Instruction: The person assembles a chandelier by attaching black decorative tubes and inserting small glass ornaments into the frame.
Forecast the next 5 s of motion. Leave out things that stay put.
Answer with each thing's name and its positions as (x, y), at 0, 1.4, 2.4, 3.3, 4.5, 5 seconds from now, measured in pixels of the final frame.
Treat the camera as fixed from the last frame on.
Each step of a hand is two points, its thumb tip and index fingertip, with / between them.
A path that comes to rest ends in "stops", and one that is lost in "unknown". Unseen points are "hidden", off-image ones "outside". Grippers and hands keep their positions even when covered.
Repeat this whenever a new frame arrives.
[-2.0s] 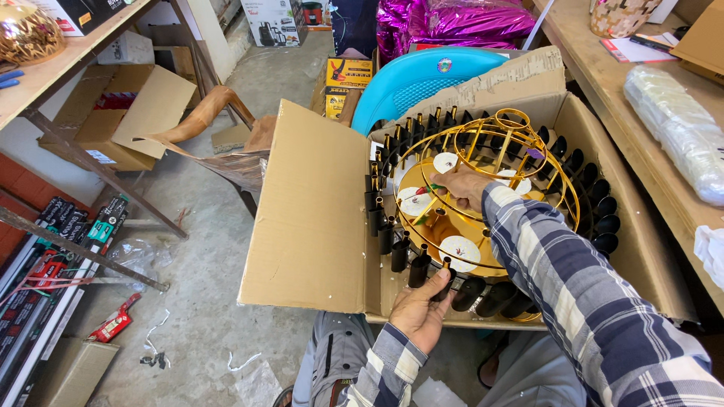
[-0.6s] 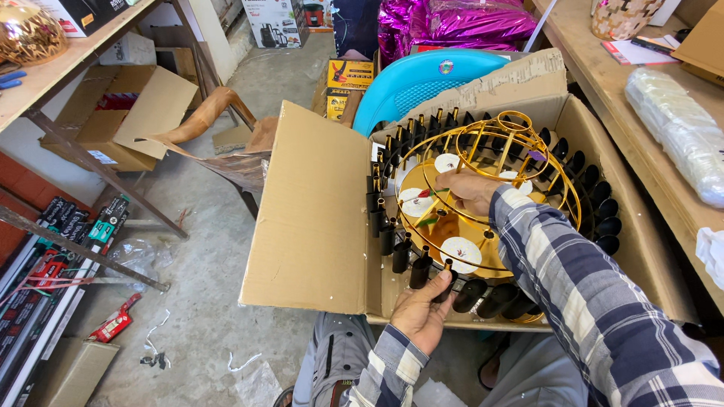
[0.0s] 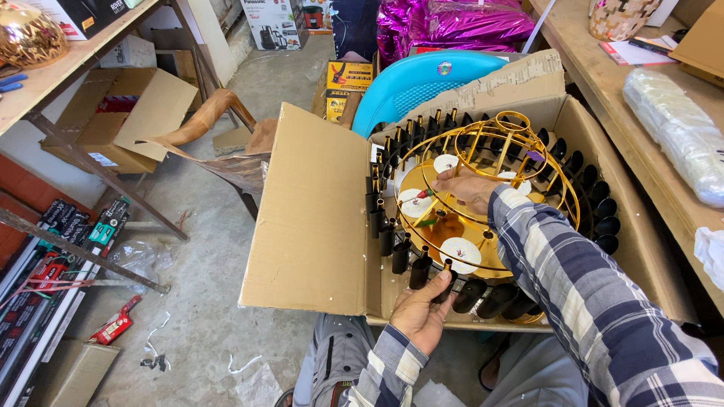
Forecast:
gold chandelier frame with black tubes: (489, 216) (487, 217) (479, 212) hidden (474, 206) (478, 206)
green and red screwdriver: (428, 193) (435, 190) (609, 239) outside outside hidden
right hand: (432, 185)/(441, 178) (442, 192)/(444, 184) (629, 259)/(622, 234) outside outside outside

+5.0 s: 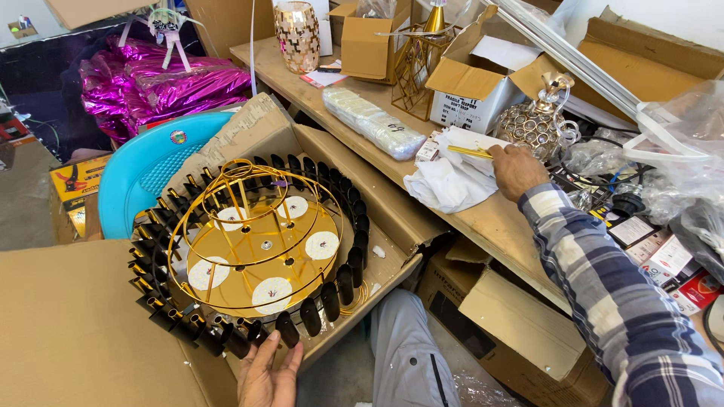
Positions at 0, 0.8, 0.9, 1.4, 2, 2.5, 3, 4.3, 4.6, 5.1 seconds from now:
gold chandelier frame with black tubes: (260, 248) (258, 254) (259, 253) (258, 253) (254, 257) (255, 258) (248, 262) (258, 252) (259, 248) (262, 243)
thin gold tube: (471, 151) (282, 299) (274, 306) hidden hidden hidden hidden (285, 302) (279, 305) (276, 303)
left hand: (275, 336)/(256, 338) (280, 341)/(259, 341) (282, 340)/(259, 340) (290, 338)/(263, 338) (290, 340)/(263, 339) (296, 340)/(264, 339) (296, 335)/(259, 337) (291, 312)/(258, 335) (284, 318)/(254, 333) (286, 313)/(268, 326)
right hand: (495, 163)/(496, 155) (288, 283)/(299, 275) (281, 282)/(289, 277) (273, 308)/(296, 291) (279, 321)/(293, 300) (288, 318)/(298, 305) (279, 320)/(292, 304) (317, 282)/(318, 275) (468, 220)/(469, 211) (539, 200)/(541, 202)

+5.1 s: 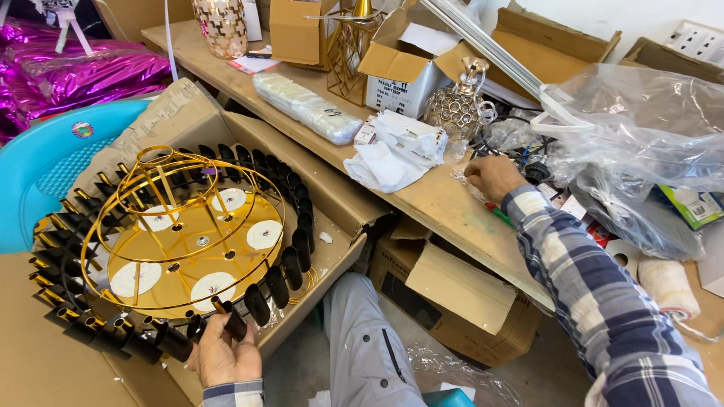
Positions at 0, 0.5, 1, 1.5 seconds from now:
thin gold tube: (217, 305) (221, 311) (228, 310) (233, 309)
left hand: (229, 315)/(209, 332) (229, 321)/(196, 342) (231, 325)/(202, 342) (233, 325)/(207, 343)
right hand: (468, 178)/(469, 180) (455, 180)/(456, 179) (432, 175)/(448, 175) (240, 283)/(238, 285)

